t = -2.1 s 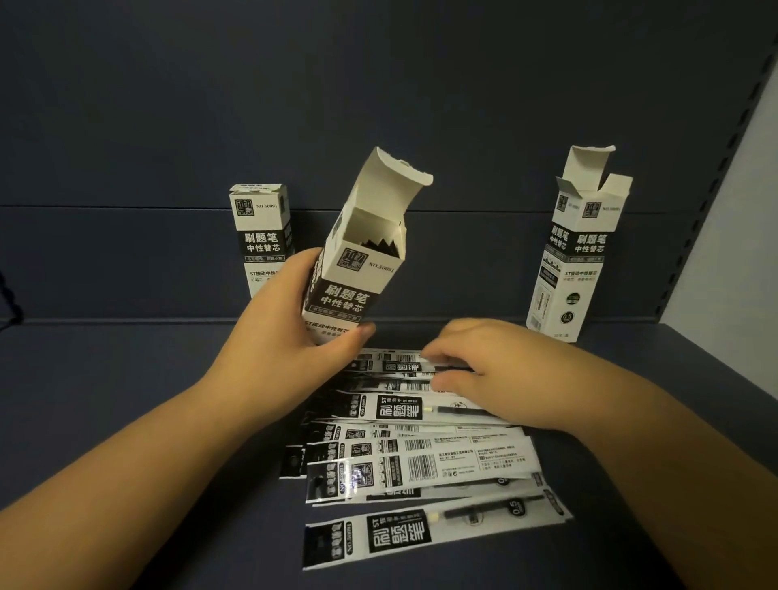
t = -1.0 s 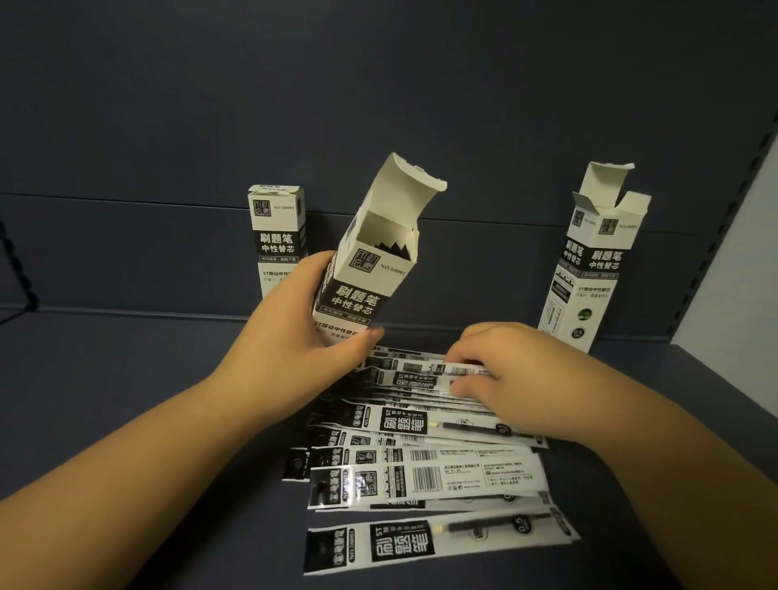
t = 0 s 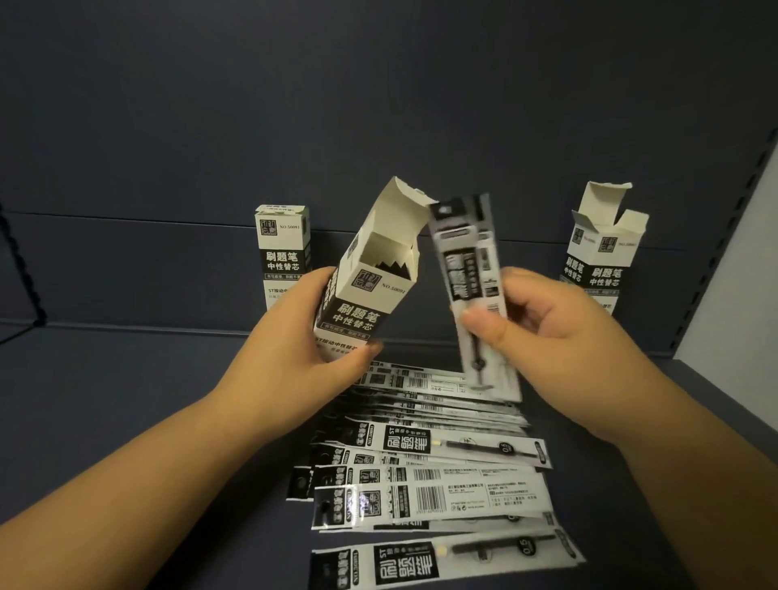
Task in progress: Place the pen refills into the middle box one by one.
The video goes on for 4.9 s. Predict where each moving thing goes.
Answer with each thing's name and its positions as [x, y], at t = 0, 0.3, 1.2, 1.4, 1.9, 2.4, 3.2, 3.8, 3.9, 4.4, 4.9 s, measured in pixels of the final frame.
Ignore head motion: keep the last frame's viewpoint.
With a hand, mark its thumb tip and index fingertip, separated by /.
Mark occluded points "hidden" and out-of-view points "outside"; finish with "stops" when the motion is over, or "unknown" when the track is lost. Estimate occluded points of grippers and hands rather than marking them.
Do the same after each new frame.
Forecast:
open black-and-white refill box: [363, 298] [368, 301] [383, 317] [385, 318] [390, 322] [392, 326] [401, 333] [399, 326] [396, 321] [376, 307] [372, 303]
bunch of wrapped pen refills: [475, 298] [491, 299] [573, 237] [589, 235] [570, 244] [560, 247] [464, 289] hidden hidden hidden hidden
left hand: [384, 346]/[371, 284] [385, 349]/[375, 280] [398, 372]/[397, 302] [399, 371]/[397, 303] [403, 375]/[403, 309] [399, 377]/[398, 308] [403, 387]/[402, 304] [402, 380]/[400, 302] [404, 377]/[398, 302] [392, 359]/[370, 284] [387, 353]/[365, 282]
right hand: [460, 312]/[448, 318] [479, 313]/[462, 305] [547, 233]/[530, 230] [555, 232]/[546, 245] [523, 249]/[514, 243] [528, 245]/[518, 251] [484, 271]/[471, 271] [480, 277]/[470, 278] [501, 267]/[488, 268] [425, 405]/[418, 386] [434, 430]/[411, 415]

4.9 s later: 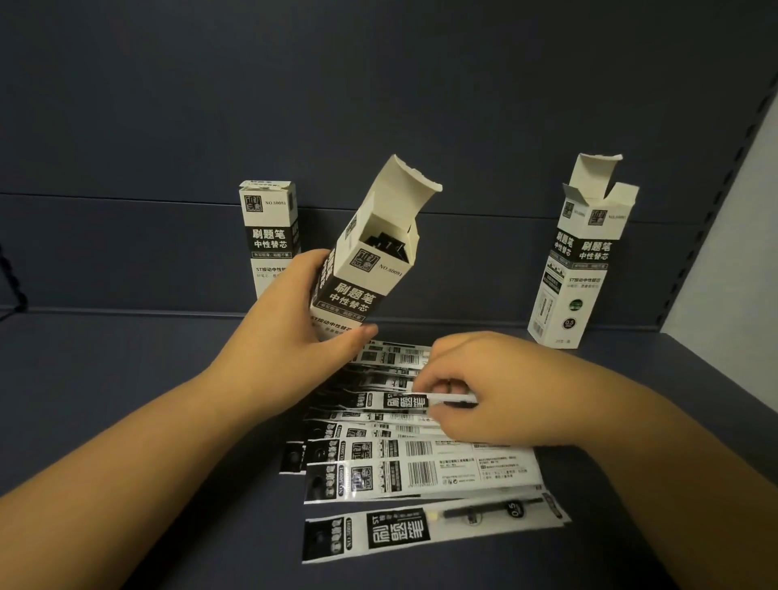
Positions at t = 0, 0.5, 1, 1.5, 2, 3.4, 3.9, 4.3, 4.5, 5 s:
open black-and-white refill box: [361, 277] [358, 274] [347, 264] [337, 259] [341, 262] [369, 290] [380, 303] [379, 308] [386, 314] [392, 315]
bunch of wrapped pen refills: [425, 401] [419, 391] [420, 370] [432, 366] [481, 269] [525, 236] [612, 187] [585, 203] [538, 224] [476, 249]
left hand: [377, 328]/[354, 256] [373, 325]/[349, 253] [364, 315]/[335, 248] [358, 309]/[331, 248] [360, 312]/[329, 245] [376, 344]/[368, 271] [386, 358]/[387, 280] [387, 364]/[396, 283] [393, 372]/[399, 280] [395, 372]/[402, 284]
right hand: [425, 403]/[403, 390] [433, 386]/[438, 400] [443, 363]/[453, 387] [440, 372]/[445, 391] [477, 305]/[451, 285] [508, 233]/[484, 238] [565, 190]/[566, 193] [526, 215]/[525, 213] [477, 248]/[484, 236] [464, 262]/[458, 264]

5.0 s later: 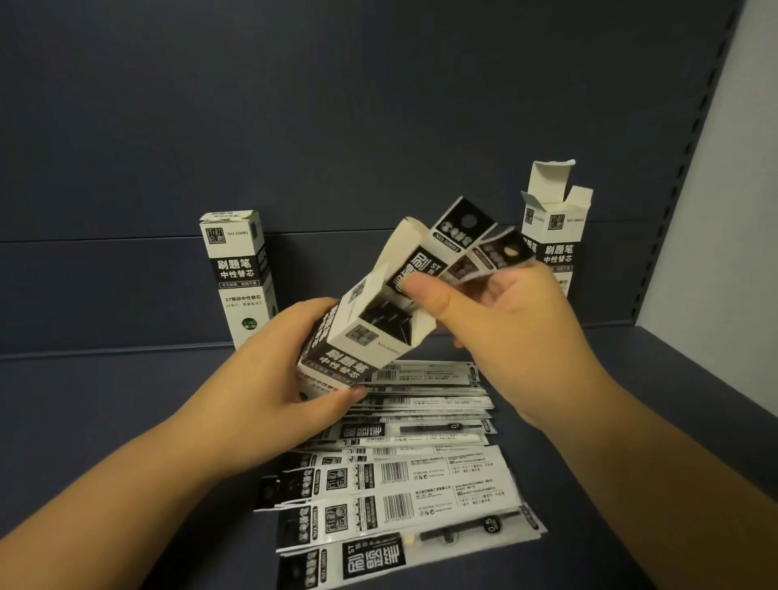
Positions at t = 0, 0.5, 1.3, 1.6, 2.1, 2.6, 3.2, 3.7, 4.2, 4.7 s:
open black-and-white refill box: [356, 338] [354, 336] [330, 305] [330, 305] [332, 305] [331, 308] [322, 303] [321, 305] [323, 304] [308, 295]
bunch of wrapped pen refills: hidden hidden hidden [389, 426] [393, 410] [396, 411] [396, 401] [391, 409] [395, 410] [414, 378]
left hand: [364, 395]/[363, 307] [362, 393]/[359, 307] [352, 361]/[326, 284] [351, 358]/[325, 283] [349, 360]/[325, 286] [347, 361]/[325, 287] [343, 354]/[318, 280] [346, 355]/[320, 285] [345, 355]/[320, 284] [335, 346]/[308, 280]
right hand: [412, 284]/[408, 287] [415, 287]/[408, 270] [389, 410]/[384, 387] [390, 421]/[380, 406] [401, 398]/[387, 407] [408, 406]/[394, 412] [414, 393]/[410, 400] [406, 410]/[384, 403] [408, 405]/[378, 390] [424, 379]/[442, 396]

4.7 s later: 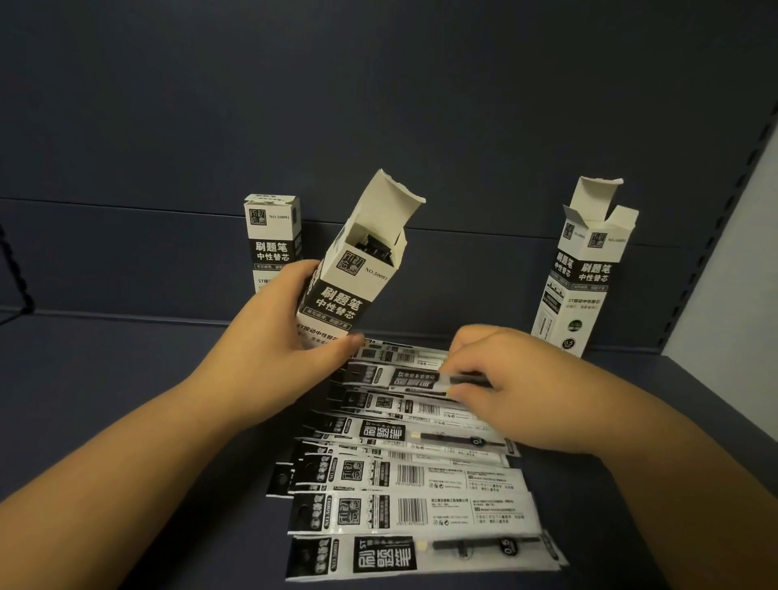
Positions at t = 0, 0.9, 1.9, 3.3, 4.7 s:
open black-and-white refill box: [345, 285] [364, 301] [393, 325] [391, 335] [342, 280]
bunch of wrapped pen refills: [438, 380] [527, 245] [493, 264] hidden hidden
left hand: [365, 339]/[347, 270] [375, 360]/[372, 284] [386, 379]/[386, 291] [389, 384]/[390, 298] [361, 332]/[342, 270]
right hand: [448, 382]/[464, 401] [509, 248]/[500, 234] [462, 263]/[449, 294] [432, 310]/[433, 305] [440, 402]/[414, 401]

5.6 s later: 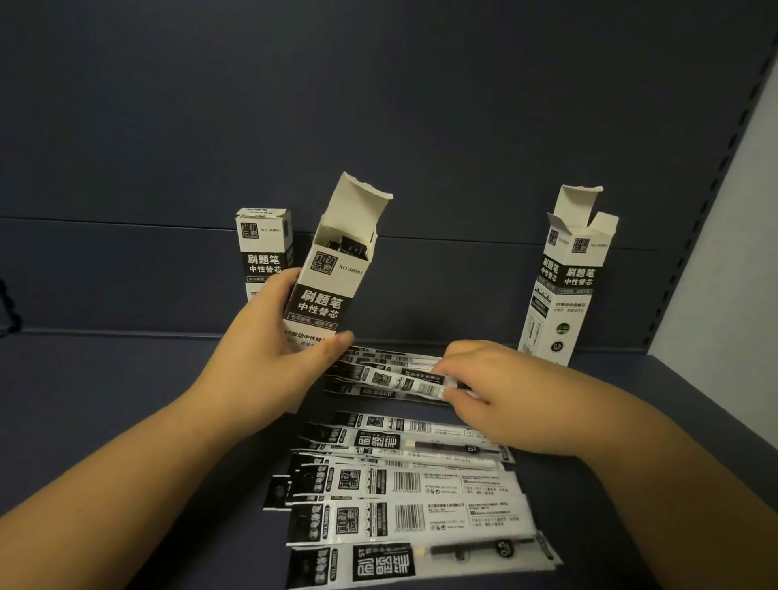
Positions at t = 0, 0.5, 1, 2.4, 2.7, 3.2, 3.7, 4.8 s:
open black-and-white refill box: [327, 286] [326, 285] [352, 317] [380, 338] [383, 335] [384, 335] [375, 325] [356, 312]
bunch of wrapped pen refills: [419, 383] [430, 331] [474, 299] [474, 297] [439, 311] hidden hidden hidden
bunch of wrapped pen refills: hidden hidden hidden hidden hidden hidden [426, 369] [419, 384]
left hand: [349, 334]/[329, 275] [345, 335]/[327, 275] [366, 368]/[356, 293] [376, 386]/[374, 305] [378, 387]/[377, 303] [379, 388]/[378, 303] [379, 373]/[374, 298] [373, 361]/[357, 288]
right hand: [441, 385]/[440, 394] [437, 347]/[444, 373] [458, 297]/[447, 299] [442, 308]/[430, 320] [447, 295]/[442, 287] [426, 322]/[421, 306] [464, 280]/[461, 277] [430, 409]/[418, 377]

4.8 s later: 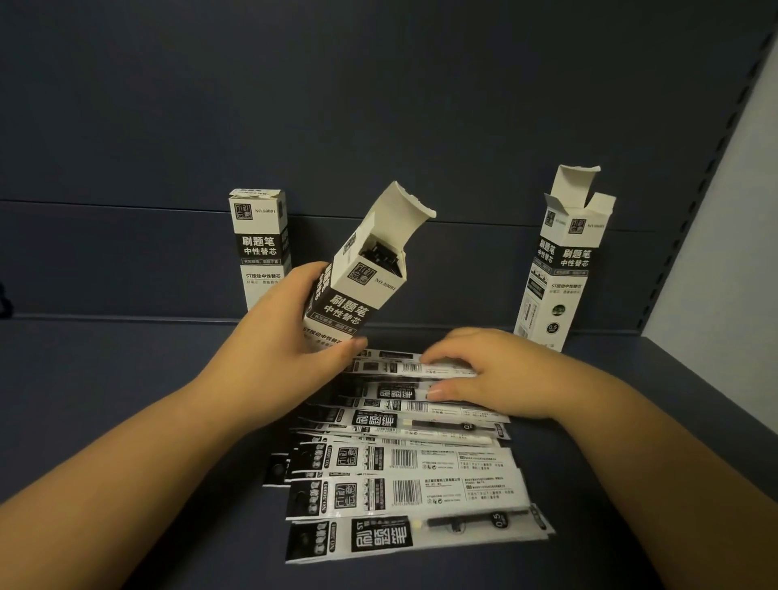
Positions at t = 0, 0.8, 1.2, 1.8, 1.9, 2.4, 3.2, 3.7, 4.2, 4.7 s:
open black-and-white refill box: [353, 292] [349, 289] [348, 288] [346, 286] [345, 285] [346, 284] [347, 289] [359, 299] [363, 315] [369, 320]
bunch of wrapped pen refills: [416, 365] [421, 367] [424, 363] [420, 366] [423, 360] [440, 351] [483, 261] [524, 237] [521, 245] [474, 266]
left hand: [370, 340]/[353, 268] [366, 339]/[350, 267] [365, 338]/[351, 267] [363, 335]/[345, 263] [363, 335]/[347, 265] [362, 335]/[344, 266] [363, 337]/[351, 271] [367, 349]/[362, 277] [368, 362]/[363, 275] [370, 372]/[366, 282]
right hand: [427, 389]/[415, 359] [427, 370]/[423, 374] [443, 369]/[427, 360] [430, 378]/[421, 370] [433, 371]/[424, 365] [444, 359]/[441, 362] [467, 298]/[456, 288] [497, 236]/[478, 236] [468, 259]/[450, 262] [443, 236]/[416, 284]

